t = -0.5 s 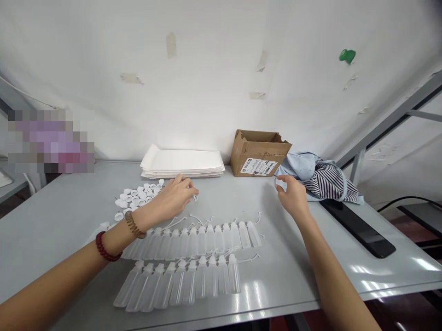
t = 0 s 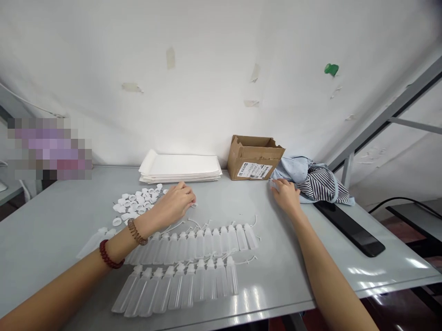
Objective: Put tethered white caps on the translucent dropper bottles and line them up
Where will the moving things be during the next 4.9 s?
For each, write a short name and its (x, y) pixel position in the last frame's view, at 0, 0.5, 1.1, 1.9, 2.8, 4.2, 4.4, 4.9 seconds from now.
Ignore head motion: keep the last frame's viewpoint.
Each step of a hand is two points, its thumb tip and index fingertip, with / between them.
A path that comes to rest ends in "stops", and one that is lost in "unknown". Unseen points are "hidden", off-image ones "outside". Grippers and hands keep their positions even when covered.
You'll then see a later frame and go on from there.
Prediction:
translucent dropper bottle: hidden (279, 186) (281, 188) (220, 209) (212, 219) (215, 225) (215, 225) (214, 220)
white plastic ring tether: (194, 204) (182, 193) (175, 191) (185, 204) (191, 216) (210, 217) (211, 218) (213, 216)
left hand: (195, 200)/(195, 207) (184, 190)/(182, 195) (180, 191)/(178, 178) (194, 204)/(197, 201) (202, 211)/(206, 209) (208, 226)/(203, 227) (208, 226)/(203, 227) (203, 217)/(210, 222)
right hand: (274, 186)/(271, 181) (275, 187)/(278, 184) (285, 190)/(284, 185) (225, 212)/(224, 207) (217, 226)/(224, 222) (219, 232)/(227, 226) (219, 233)/(227, 229) (223, 232)/(219, 235)

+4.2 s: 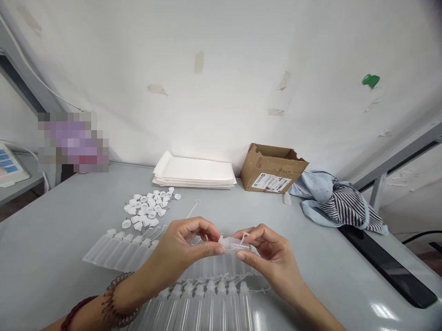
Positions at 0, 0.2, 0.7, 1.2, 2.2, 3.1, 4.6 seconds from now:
translucent dropper bottle: (235, 246) (235, 246) (234, 241) (231, 241) (230, 243) (228, 253) (246, 270)
white plastic ring tether: (237, 241) (238, 243) (241, 240) (241, 235) (233, 230) (235, 235) (258, 256)
left hand: (226, 245)/(219, 245) (225, 245)/(219, 244) (221, 235)/(227, 240) (222, 235)/(219, 249) (221, 239)/(230, 239) (225, 258)/(237, 248) (233, 279)/(256, 252)
right hand: (238, 254)/(246, 247) (238, 255)/(247, 251) (240, 253)/(238, 259) (239, 255)/(237, 241) (239, 252)/(232, 236) (241, 258)/(226, 253) (255, 258)/(261, 275)

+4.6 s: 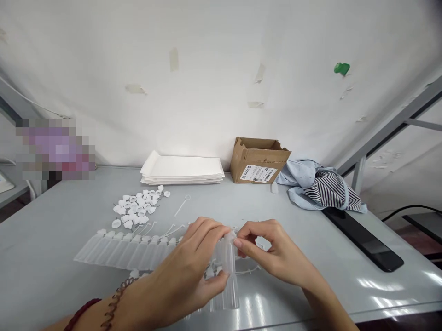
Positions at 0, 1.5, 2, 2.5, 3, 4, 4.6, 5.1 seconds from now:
translucent dropper bottle: (229, 254) (243, 284) stops
translucent dropper bottle: (275, 188) (275, 188) (275, 188) (275, 188) (275, 188) (270, 190) (269, 193) (233, 209)
white plastic ring tether: (239, 240) hidden hidden (251, 274) stops
white plastic ring tether: (181, 206) (181, 206) (181, 206) (181, 206) (181, 206) (179, 210) (185, 209) (193, 209)
left hand: (216, 262)/(235, 236) (245, 305)/(238, 280) (246, 306)/(237, 283) (247, 311)/(239, 275) (184, 202)/(182, 200) (181, 212)/(181, 205) (178, 212)/(181, 217) (193, 214)/(186, 227)
right hand: (235, 241)/(240, 256) (256, 267)/(259, 278) (256, 267)/(258, 278) (260, 261)/(262, 273) (258, 207)/(262, 215) (268, 194)/(268, 187) (269, 192)/(270, 190) (236, 212)/(230, 201)

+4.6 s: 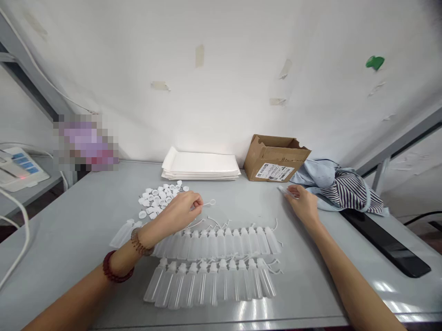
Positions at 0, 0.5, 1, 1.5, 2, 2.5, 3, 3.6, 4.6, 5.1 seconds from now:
translucent dropper bottle: (285, 192) (254, 206) (245, 213) (247, 212) (242, 211) (240, 214) (238, 219) (255, 216) (266, 238) (263, 239)
white plastic ring tether: (206, 204) (219, 202) (232, 212) (227, 201) (229, 209) (233, 216) (237, 221) (276, 226) (297, 237) (287, 231)
left hand: (199, 206)/(201, 211) (220, 209)/(212, 221) (231, 220)/(220, 233) (218, 209)/(219, 214) (218, 214)/(222, 222) (221, 221)/(228, 228) (227, 231)/(235, 240) (242, 254)/(247, 227) (255, 244)/(264, 219) (255, 249)/(262, 222)
right hand: (285, 191)/(285, 189) (257, 209)/(251, 198) (251, 220)/(242, 209) (250, 219)/(244, 210) (248, 220)/(240, 207) (246, 225)/(236, 208) (247, 227)/(231, 214) (256, 221)/(250, 214) (263, 227)/(261, 227) (257, 232)/(258, 235)

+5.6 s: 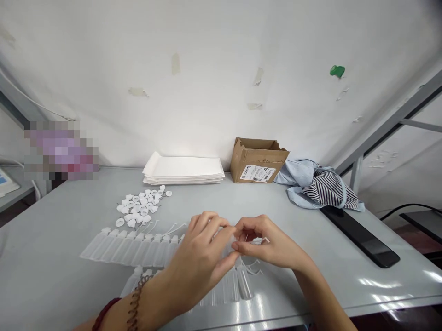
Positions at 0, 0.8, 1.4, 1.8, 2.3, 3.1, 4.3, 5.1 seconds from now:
translucent dropper bottle: (231, 245) (235, 243) (242, 251) (246, 253) (257, 279) (255, 283) (255, 272) (255, 272)
white plastic ring tether: (251, 240) (261, 233) (256, 238) hidden hidden hidden (261, 258) (261, 258)
left hand: (232, 244)/(237, 239) (232, 257)/(244, 234) (238, 267)/(248, 243) (246, 274)/(245, 247) (258, 298)/(249, 267) (254, 296)/(246, 264) (235, 294)/(235, 269) (158, 190)/(163, 189)
right hand: (232, 246)/(238, 247) (235, 238)/(235, 238) (248, 239)/(246, 242) (254, 246)/(250, 254) (262, 264)/(261, 269) (255, 256)/(255, 265) (253, 228)/(252, 231) (247, 212)/(246, 217)

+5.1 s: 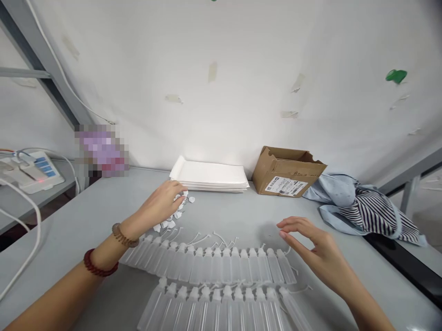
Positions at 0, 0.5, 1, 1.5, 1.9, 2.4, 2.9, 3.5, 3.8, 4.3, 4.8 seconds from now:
small white cap: (191, 200) (191, 205) (194, 212) (192, 213) (191, 213) (192, 212) (192, 212) (191, 212) (192, 213) (195, 215) (203, 216)
translucent dropper bottle: (287, 267) (287, 267) (287, 267) (287, 267) (287, 267) (288, 268) (288, 269) (289, 270) (292, 265) (294, 240) (256, 218)
left hand: (184, 196)/(187, 196) (190, 204)/(195, 209) (195, 211)/(196, 216) (195, 212)/(195, 215) (195, 211)/(194, 215) (194, 212)/(193, 216) (193, 211)/(194, 215) (192, 211)/(193, 215) (192, 212)/(192, 217) (193, 215)/(195, 222) (205, 218)/(207, 214)
right hand: (282, 234)/(279, 238) (290, 229)/(287, 234) (288, 232)/(288, 244) (288, 258)/(290, 261) (287, 261)/(286, 259) (283, 258)/(286, 263) (281, 256)/(286, 265) (282, 260)/(292, 267) (285, 255)/(293, 263) (288, 235)/(292, 238) (252, 215)/(254, 214)

